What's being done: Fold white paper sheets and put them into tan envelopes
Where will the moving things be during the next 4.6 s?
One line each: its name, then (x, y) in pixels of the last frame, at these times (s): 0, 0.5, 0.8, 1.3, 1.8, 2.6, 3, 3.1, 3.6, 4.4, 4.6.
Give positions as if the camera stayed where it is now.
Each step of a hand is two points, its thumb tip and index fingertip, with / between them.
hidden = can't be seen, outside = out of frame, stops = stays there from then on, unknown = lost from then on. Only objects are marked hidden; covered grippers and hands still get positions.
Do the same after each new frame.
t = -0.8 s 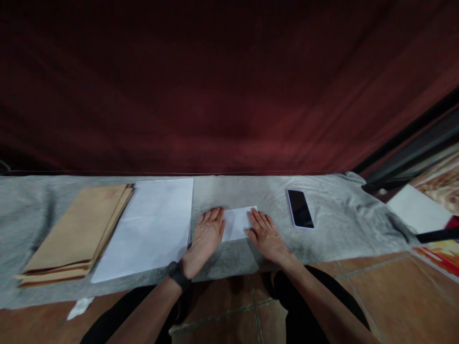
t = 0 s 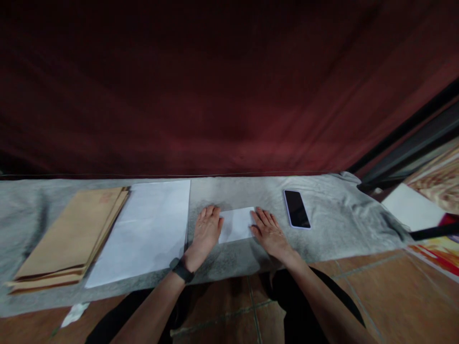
left hand: (219, 218)/(221, 213) (240, 237)/(239, 219) (233, 236)/(235, 217) (230, 231)/(224, 213) (232, 234)/(224, 214) (230, 234)/(223, 214) (226, 232)/(220, 214) (228, 233)/(224, 215) (234, 241)/(231, 222) (234, 239)/(228, 220) (232, 237)/(228, 220)
right hand: (252, 228)/(252, 213) (249, 227)/(248, 212) (239, 235)/(237, 218) (245, 230)/(248, 213) (254, 225)/(256, 210) (246, 232)/(246, 215) (248, 231)/(249, 214) (248, 231)/(249, 214) (249, 231)/(249, 214) (237, 237)/(233, 221) (242, 232)/(239, 217)

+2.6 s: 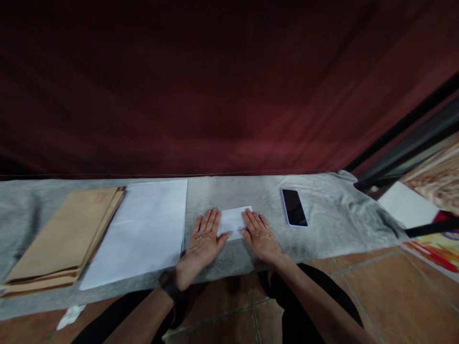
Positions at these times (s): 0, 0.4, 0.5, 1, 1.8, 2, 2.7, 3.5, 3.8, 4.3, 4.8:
left hand: (227, 234)/(221, 214) (223, 231)/(217, 214) (226, 233)/(221, 215) (231, 241)/(229, 221) (232, 238)/(226, 220) (230, 236)/(225, 219) (218, 219)/(222, 213) (222, 237)/(230, 235) (219, 236)/(227, 233) (228, 232)/(232, 220) (231, 231)/(228, 214)
right hand: (243, 231)/(244, 214) (246, 231)/(246, 213) (246, 231)/(246, 213) (247, 230)/(247, 214) (235, 236)/(231, 221) (240, 231)/(237, 216) (252, 223)/(251, 209) (245, 223)/(239, 212) (237, 229)/(232, 216) (234, 232)/(233, 216) (238, 230)/(235, 215)

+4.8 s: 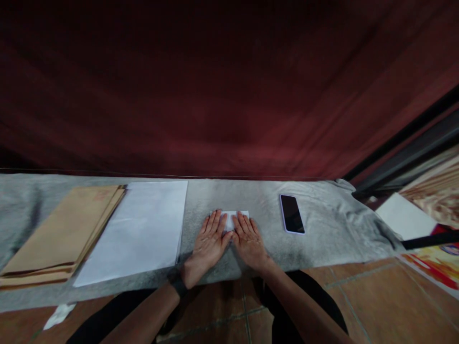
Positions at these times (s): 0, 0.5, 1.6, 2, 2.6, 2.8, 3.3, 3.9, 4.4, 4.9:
left hand: (229, 234)/(227, 217) (225, 235)/(222, 216) (224, 239)/(222, 221) (216, 241)/(218, 223) (213, 242)/(217, 223) (220, 246)/(222, 226) (226, 250)/(221, 230) (224, 239)/(221, 228) (232, 231)/(227, 215) (222, 231)/(216, 214)
right hand: (235, 234)/(233, 218) (248, 228)/(248, 214) (244, 233)/(242, 218) (250, 230)/(247, 217) (225, 244)/(224, 225) (227, 245)/(223, 228) (243, 240)/(248, 223) (232, 237)/(229, 222) (236, 232)/(233, 216) (243, 226)/(246, 212)

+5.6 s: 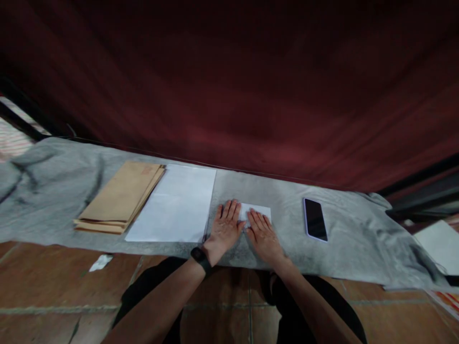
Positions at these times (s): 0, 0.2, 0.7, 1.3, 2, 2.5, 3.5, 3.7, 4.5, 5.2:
left hand: (243, 222)/(240, 206) (243, 222)/(240, 207) (238, 221)/(237, 206) (239, 233)/(248, 222) (242, 209)/(245, 209) (235, 216)/(236, 197) (232, 214)/(239, 208) (231, 212)/(236, 205) (237, 220)/(234, 205) (231, 211)/(236, 201)
right hand: (249, 230)/(248, 213) (251, 230)/(251, 214) (264, 227)/(264, 213) (267, 225)/(265, 212) (276, 215)/(269, 207) (267, 216)/(265, 217) (257, 221)/(259, 208) (259, 221)/(261, 208) (263, 221)/(264, 209) (269, 222)/(269, 209)

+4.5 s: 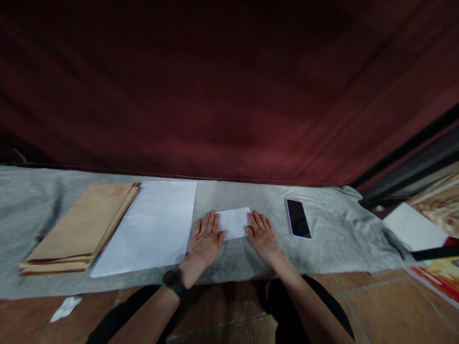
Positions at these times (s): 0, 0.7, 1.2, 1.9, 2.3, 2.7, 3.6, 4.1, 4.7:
folded white paper: (232, 224) (233, 225) (235, 212) (230, 228) (229, 228) (229, 230) (228, 234) stops
left hand: (222, 232)/(218, 217) (215, 223)/(219, 212) (226, 226)/(231, 228) (212, 244)/(225, 243) (230, 239)/(230, 223) (232, 241)/(227, 221) (202, 227)/(202, 212) (91, 230)/(50, 231) unknown
right hand: (249, 229)/(249, 216) (255, 228)/(254, 216) (269, 212)/(265, 207) (234, 234)/(230, 222) (234, 237)/(229, 223) (242, 235)/(242, 219) (232, 242)/(229, 225) (231, 242)/(229, 225) (231, 238)/(229, 224)

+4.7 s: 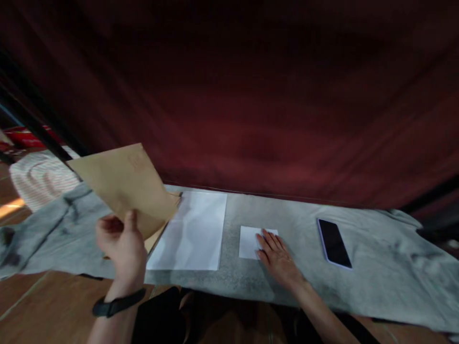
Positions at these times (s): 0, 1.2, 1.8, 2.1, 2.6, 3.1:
tan envelope: hidden (251, 216) (247, 244) (245, 241) (239, 237) (245, 246)
right hand: (260, 252)/(258, 237) (267, 232)/(263, 229) (270, 247)/(263, 242) (270, 245)/(266, 243) (282, 233)/(278, 234) (276, 253)/(270, 256)

